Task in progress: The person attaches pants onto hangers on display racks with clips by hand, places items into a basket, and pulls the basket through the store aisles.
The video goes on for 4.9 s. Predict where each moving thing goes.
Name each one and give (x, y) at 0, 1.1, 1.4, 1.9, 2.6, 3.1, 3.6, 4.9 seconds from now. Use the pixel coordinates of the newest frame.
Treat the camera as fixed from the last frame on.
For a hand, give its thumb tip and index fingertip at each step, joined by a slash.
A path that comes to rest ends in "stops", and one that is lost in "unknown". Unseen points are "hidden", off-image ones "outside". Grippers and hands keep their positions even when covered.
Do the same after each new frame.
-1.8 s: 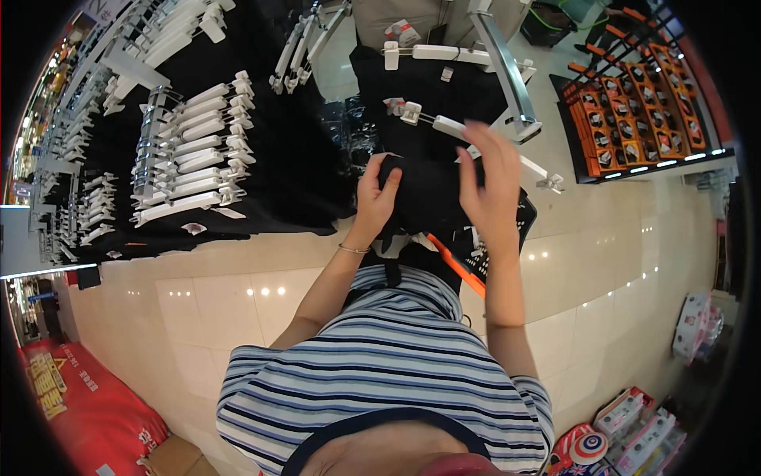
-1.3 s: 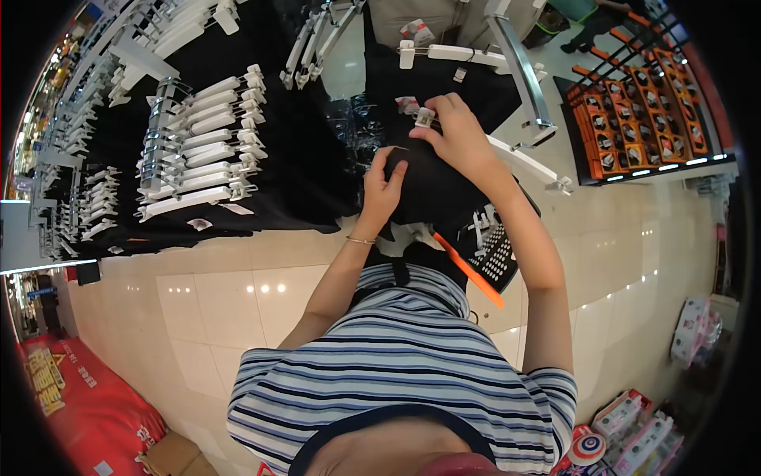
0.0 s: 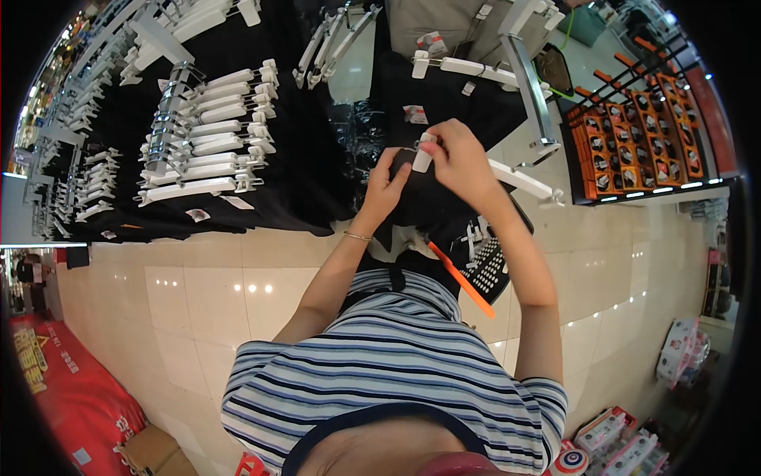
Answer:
black pants: (426, 200) (451, 193) (451, 197) (451, 199) (457, 198) (455, 202) (418, 191) (424, 189)
white clip hanger: (497, 170) (489, 145) (491, 161) (495, 158) (499, 154) (503, 162) (494, 154) (503, 158)
left hand: (408, 163)/(405, 152) (407, 140)/(405, 131) (410, 146)/(408, 134) (409, 152)/(403, 141) (414, 153)/(409, 142) (419, 172)/(414, 162) (406, 161)/(401, 153) (406, 171)/(404, 164)
right hand: (429, 146)/(433, 132) (502, 201)/(508, 197) (506, 202)/(508, 194) (514, 200)/(515, 193) (523, 189)/(525, 186) (516, 184)/(517, 180) (433, 152)/(433, 129) (442, 212)/(452, 189)

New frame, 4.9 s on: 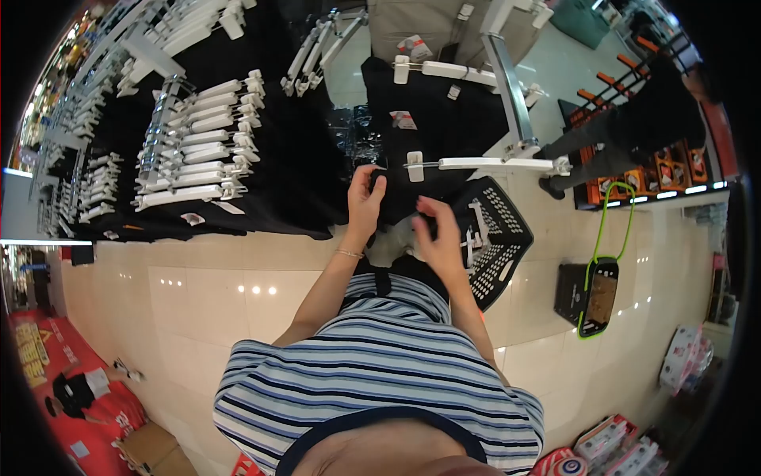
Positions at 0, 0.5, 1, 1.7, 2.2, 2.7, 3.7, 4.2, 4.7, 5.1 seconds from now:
black pants: (402, 196) (417, 216) (418, 224) (414, 225) (456, 241) (505, 224) (476, 210) (471, 215) (464, 211) (458, 222)
white clip hanger: (487, 163) (496, 156) (505, 163) (468, 139) (486, 158) stops
black pants on white hanger: hidden hidden hidden hidden hidden (524, 272) (471, 237) (468, 239) (499, 235) (559, 247)
left hand: (384, 178)/(383, 171) (421, 207)/(411, 192) (451, 201)/(435, 191) (419, 154)/(410, 127) (389, 264)/(402, 239) (490, 233)/(487, 221) (476, 218)/(466, 211) (471, 222)/(461, 215) (459, 222)/(448, 211) (434, 232)/(432, 222)
right hand: (420, 220)/(430, 196) (406, 222)/(420, 212) (401, 220)/(428, 214) (399, 261)/(421, 249) (394, 267)/(426, 253) (473, 291)/(472, 289) (469, 262)/(479, 260) (467, 260)/(475, 260) (491, 260)/(495, 259) (563, 285)/(567, 287)

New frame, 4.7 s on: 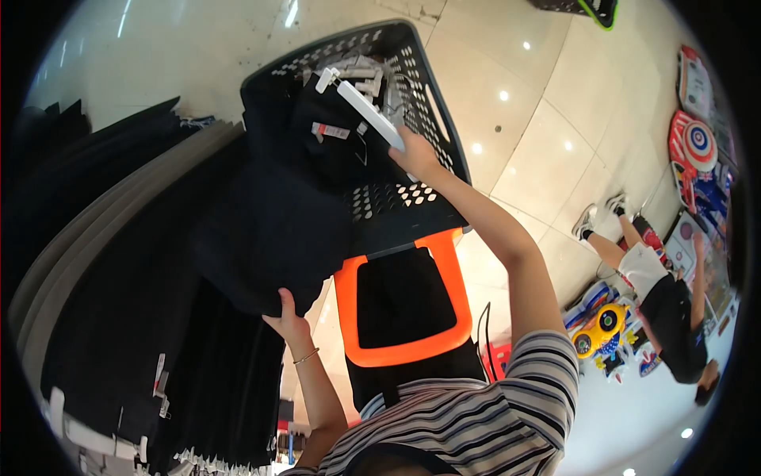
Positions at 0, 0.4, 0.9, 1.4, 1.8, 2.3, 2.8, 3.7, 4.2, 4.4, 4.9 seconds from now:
black pants: (271, 238) (277, 337) (316, 445) outside outside outside (173, 475) outside outside outside (286, 472)
black pants on white hanger: (351, 129) (409, 329) outside outside outside outside outside outside (212, 464) (213, 468) (201, 454)
left hand: (284, 289)/(265, 282) (287, 383)/(275, 376) (305, 449)/(297, 450) outside outside outside (160, 473)/outside outside outside outside outside
right hand: (395, 151)/(399, 137) (541, 365)/(564, 349) unknown

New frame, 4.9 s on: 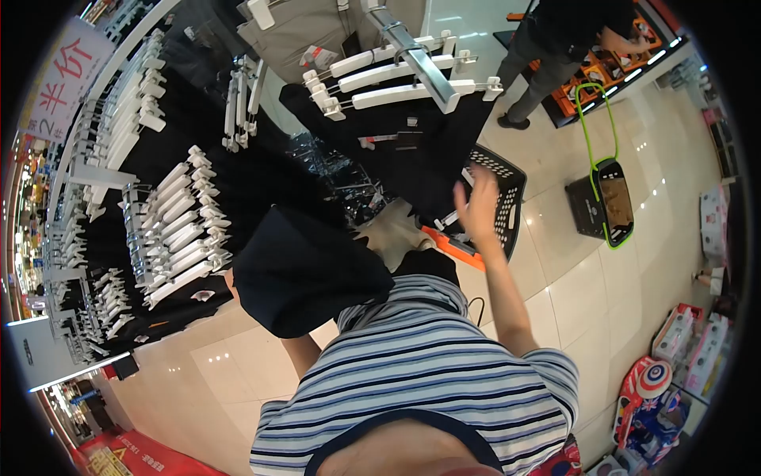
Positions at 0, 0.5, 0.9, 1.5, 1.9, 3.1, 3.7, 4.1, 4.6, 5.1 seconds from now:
black pants: (307, 271) (326, 227) (344, 200) (308, 264) (294, 270) (352, 213) (367, 223) (363, 209) (353, 195) (361, 250)
black pants on white hanger: (410, 137) (410, 137) (407, 139) (351, 151) (338, 151) (393, 150) stops
left hand: (255, 266)/(246, 264) (336, 188)/(331, 170) (343, 170)/(341, 157) (287, 240)/(283, 230) (251, 243)/(248, 235) (316, 249)/(297, 221) (304, 219)/(292, 213) (297, 203)/(284, 193) (279, 190)/(270, 179) (298, 231)/(269, 213)
right hand: (457, 190)/(472, 169) (463, 166)/(490, 146) (404, 186)/(411, 176) (346, 241)/(345, 241) (312, 258)/(309, 266) (399, 183)/(403, 167) (422, 186)/(420, 168) (426, 180)/(428, 168) (410, 198)/(417, 169) (407, 231)/(410, 213)

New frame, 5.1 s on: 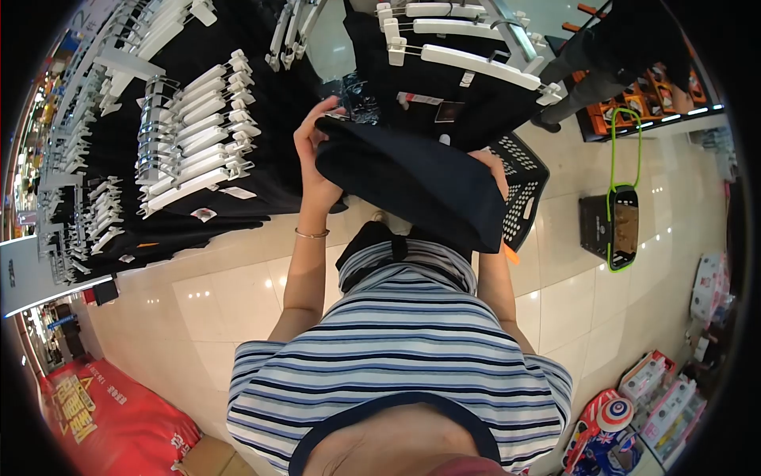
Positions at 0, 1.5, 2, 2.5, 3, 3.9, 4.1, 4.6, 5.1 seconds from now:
black pants: (414, 178) (378, 193) (380, 193) (391, 211) (429, 149) (439, 127) (427, 132) (448, 136) (471, 139)
left hand: (352, 141)/(324, 114) (395, 138)/(409, 131) (409, 140)/(423, 139) (411, 153)/(428, 154) (291, 112)/(298, 116) (335, 107)/(328, 103) (298, 101)/(292, 98) (483, 185)/(486, 167) (480, 212)/(457, 169)
right hand: (460, 173)/(468, 156) (473, 112)/(474, 102) (427, 170)/(427, 123) (411, 189)/(424, 155) (552, 151)/(563, 156) (553, 128)/(564, 138) (569, 132)/(581, 143) (500, 146)/(504, 142) (534, 141)/(536, 122)

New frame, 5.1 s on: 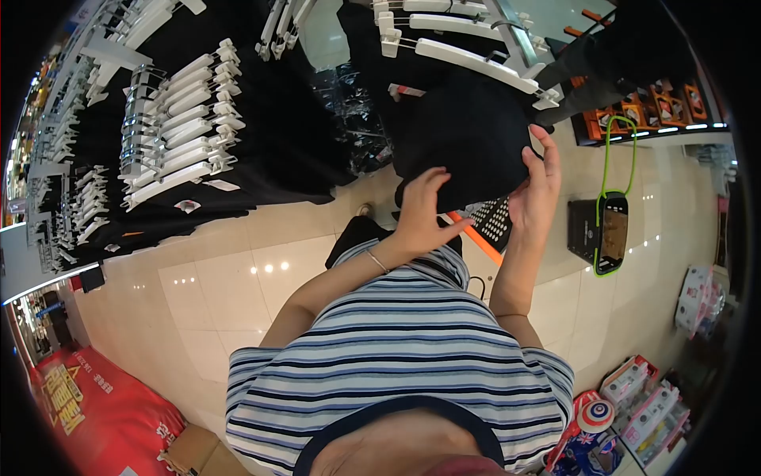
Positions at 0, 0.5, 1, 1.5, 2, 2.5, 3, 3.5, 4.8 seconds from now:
black pants: (461, 143) (470, 131) (426, 131) (430, 127) (434, 142) (436, 161) (435, 167) (441, 152) (460, 179)
left hand: (466, 218)/(445, 173) (455, 181)/(432, 141) (375, 79)/(372, 72) (386, 72)/(384, 64) (372, 100)/(379, 87) (378, 127)/(381, 119) (380, 140)/(375, 131) (376, 138)/(363, 111) (462, 150)/(464, 156)
right hand: (527, 150)/(532, 130) (449, 198)/(457, 172) (490, 138)/(501, 112) (442, 178)/(473, 141) (516, 151)/(504, 138) (525, 147)/(532, 132) (501, 141)/(509, 142) (495, 186)/(521, 167) (469, 206)/(479, 176)

